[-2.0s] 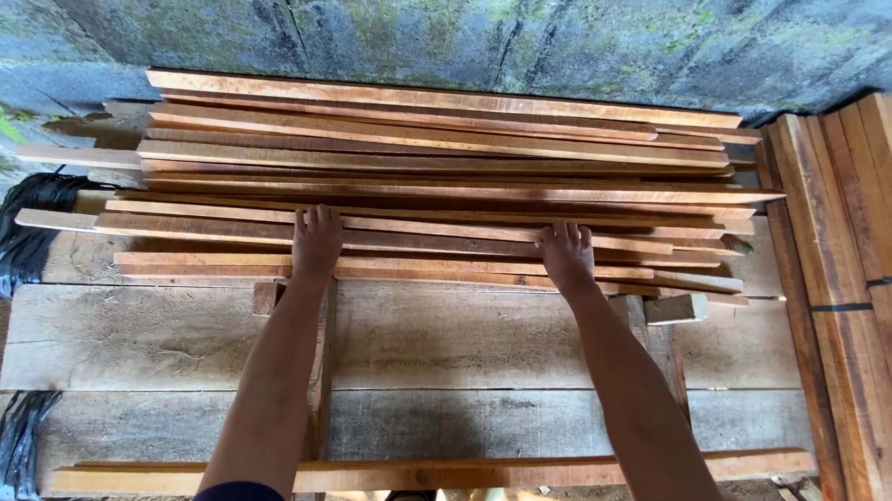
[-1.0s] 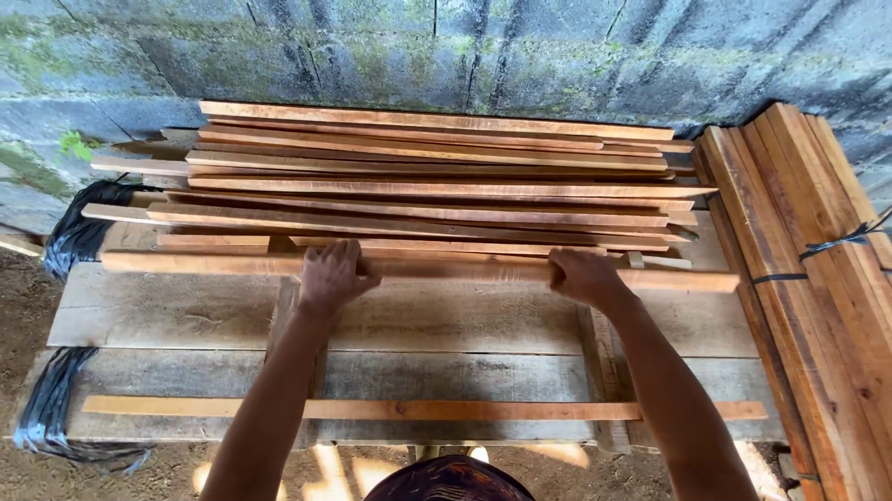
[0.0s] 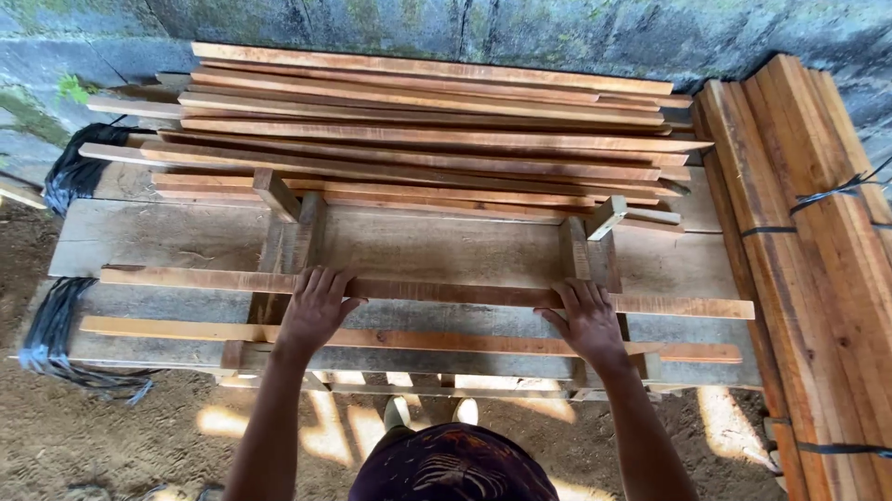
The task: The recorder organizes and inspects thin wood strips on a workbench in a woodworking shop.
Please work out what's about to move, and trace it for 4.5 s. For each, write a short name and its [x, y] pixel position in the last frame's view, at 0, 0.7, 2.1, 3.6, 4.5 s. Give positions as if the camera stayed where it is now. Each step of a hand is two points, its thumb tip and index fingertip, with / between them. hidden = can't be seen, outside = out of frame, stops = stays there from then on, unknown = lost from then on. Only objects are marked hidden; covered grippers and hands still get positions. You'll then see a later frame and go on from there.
reddish-brown wood strip with saw marks: [429, 291] [422, 339] [423, 344] [418, 340] [406, 341]
left hand: [361, 300]/[350, 274] [350, 346]/[344, 325] [353, 354]/[355, 335] [364, 334]/[353, 335] [358, 212]/[355, 212]
right hand: [539, 311]/[553, 286] [516, 358]/[521, 335] [523, 365]/[519, 342] [454, 343]/[477, 346] [488, 209]/[491, 209]

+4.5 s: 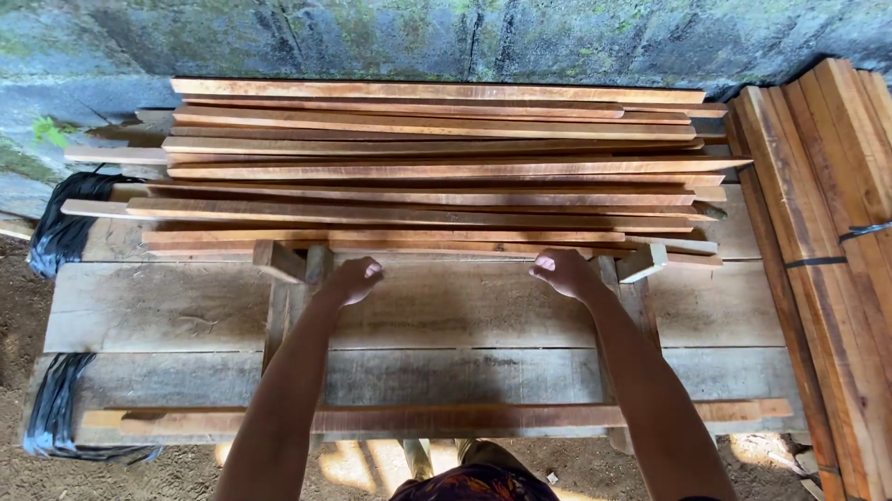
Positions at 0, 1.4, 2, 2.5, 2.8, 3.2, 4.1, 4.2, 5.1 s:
brown wood strip: [413, 216] [413, 199] [417, 265] [440, 316] [437, 352] [432, 365] [436, 390] [439, 403] [434, 397]
left hand: [385, 275]/[381, 271] [351, 212]/[350, 186] [357, 278]/[345, 248] [365, 326]/[353, 294] [377, 357]/[369, 335] [389, 379]/[375, 358] [374, 400]/[370, 388] [376, 407]/[367, 404] [377, 410]/[352, 407]
right hand: [532, 271]/[535, 268] [537, 213]/[543, 192] [572, 272]/[584, 249] [579, 322]/[595, 304] [559, 368]/[573, 341] [551, 378]/[556, 356] [555, 400]/[554, 389] [557, 405]/[555, 399] [546, 409]/[565, 413]

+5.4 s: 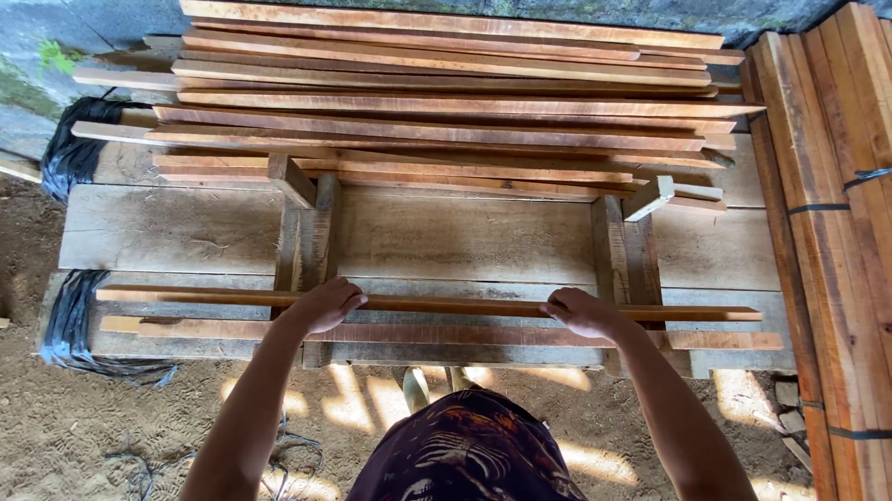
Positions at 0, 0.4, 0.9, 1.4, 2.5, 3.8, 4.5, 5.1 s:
left hand: [361, 298]/[359, 301] [346, 319]/[356, 303] [318, 310]/[329, 292] [453, 315]/[447, 299] [369, 296]/[343, 290] [358, 140]/[357, 113] [357, 129]/[356, 122] [356, 152]/[355, 114]
right hand: [546, 310]/[552, 316] [553, 326]/[549, 315] [592, 323]/[589, 314] [484, 314]/[483, 307] [566, 295]/[588, 304] [530, 134]/[532, 107] [535, 143]/[543, 130] [577, 155]/[596, 133]

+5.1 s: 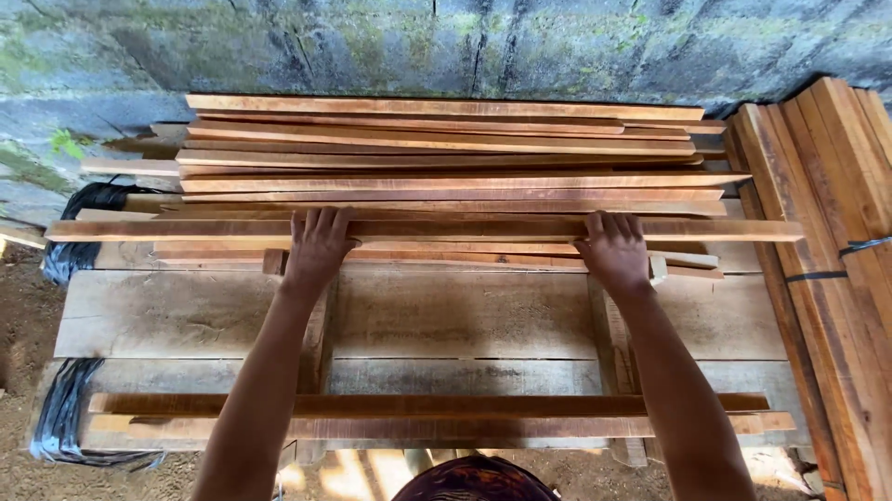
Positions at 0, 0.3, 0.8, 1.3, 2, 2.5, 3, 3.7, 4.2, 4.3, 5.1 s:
reddish wood strip: [425, 230] [428, 285] [440, 395] [431, 419] [427, 422] [430, 418] [426, 420] [416, 420] [424, 416] stops
left hand: [350, 247]/[349, 214] [352, 293]/[343, 274] [362, 403]/[360, 371] [355, 424]/[357, 403] [340, 421]/[339, 406] [342, 413]/[341, 402] [327, 421]/[327, 413] [370, 424]/[376, 411] [337, 425]/[338, 414] [347, 444]/[340, 417] [415, 426]/[412, 418]
right hand: [573, 244]/[591, 227] [589, 293]/[604, 275] [570, 408]/[581, 383] [569, 415]/[573, 409] [587, 431]/[583, 413] [587, 425]/[580, 409] [595, 428]/[590, 417] [574, 434]/[564, 419] [592, 430]/[592, 413] [584, 444]/[590, 413] [521, 430]/[527, 416]

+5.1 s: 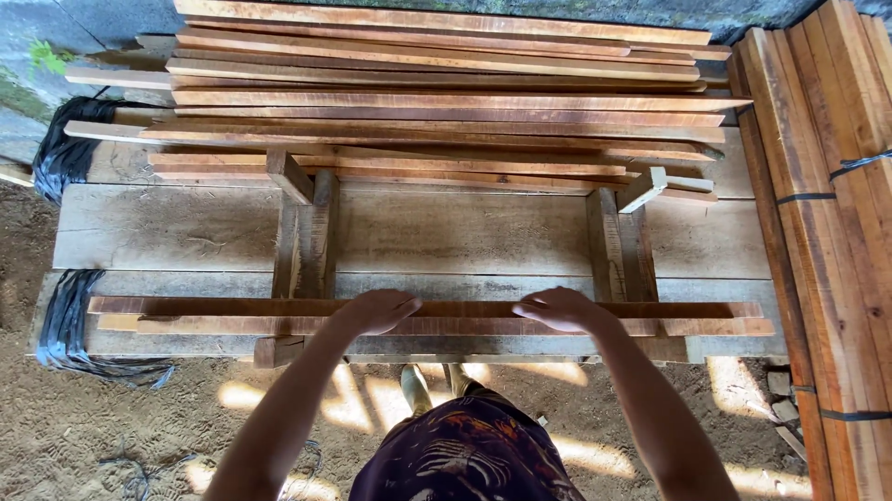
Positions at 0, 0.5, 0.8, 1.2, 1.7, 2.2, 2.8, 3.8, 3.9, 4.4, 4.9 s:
pale orange wood strip: [438, 58] [438, 58] [438, 58] [438, 58] [438, 58] [438, 58] [425, 50] [432, 73] [436, 73] [446, 139] [428, 289]
left hand: [418, 304]/[413, 305] [435, 311]/[432, 309] [437, 308]/[430, 307] [432, 251]/[428, 250] [394, 157]/[390, 144] [385, 116]/[375, 77] [380, 58]/[371, 35] [368, 80]/[359, 48] [377, 87]/[363, 53] [379, 148]/[359, 116] [379, 296]/[373, 273]
right hand: [517, 311]/[522, 307] [486, 315]/[497, 316] [484, 312]/[495, 312] [492, 251]/[496, 251] [523, 149]/[526, 136] [522, 106]/[532, 68] [529, 59]/[534, 38] [549, 58]/[546, 46] [554, 68]/[550, 46] [586, 148]/[602, 114] [564, 299]/[570, 275]

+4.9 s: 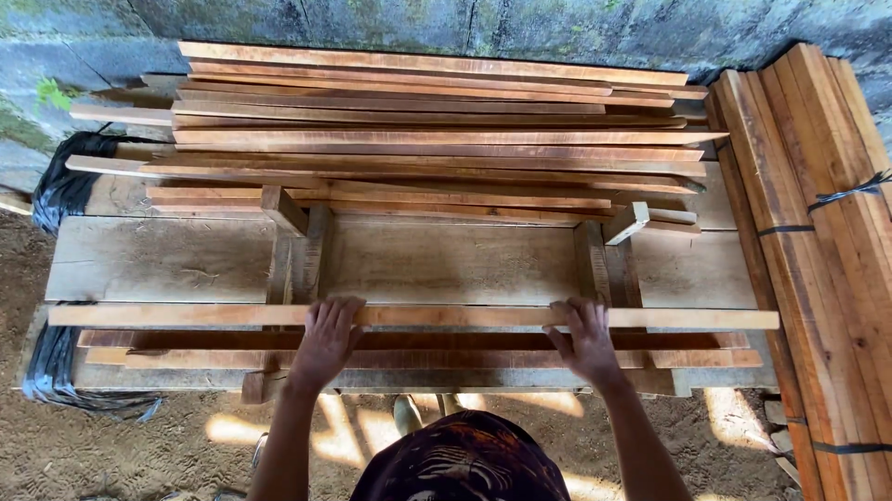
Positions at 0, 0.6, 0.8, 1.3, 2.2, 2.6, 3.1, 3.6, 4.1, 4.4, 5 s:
pale orange wood strip: [415, 316] [431, 334] [432, 335] [433, 329] [427, 333] [435, 333] [430, 335] [430, 331] [430, 334] [432, 340] [425, 338]
left hand: [366, 325]/[361, 302] [363, 333]/[365, 326] [356, 332]/[358, 329] [349, 337]/[333, 322] [346, 341]/[333, 327] [333, 358]/[327, 329] [400, 362]/[403, 330] [316, 356]/[330, 326] [327, 372]/[334, 329] [381, 336]/[376, 333] [440, 341]/[407, 343]
right hand: [547, 326]/[553, 303] [553, 341]/[547, 326] [556, 336]/[551, 328] [574, 344]/[576, 323] [567, 343]/[572, 326] [578, 370]/[582, 327] [505, 370]/[505, 332] [591, 365]/[588, 330] [575, 369]/[582, 332] [538, 338]/[542, 334] [454, 343]/[473, 339]

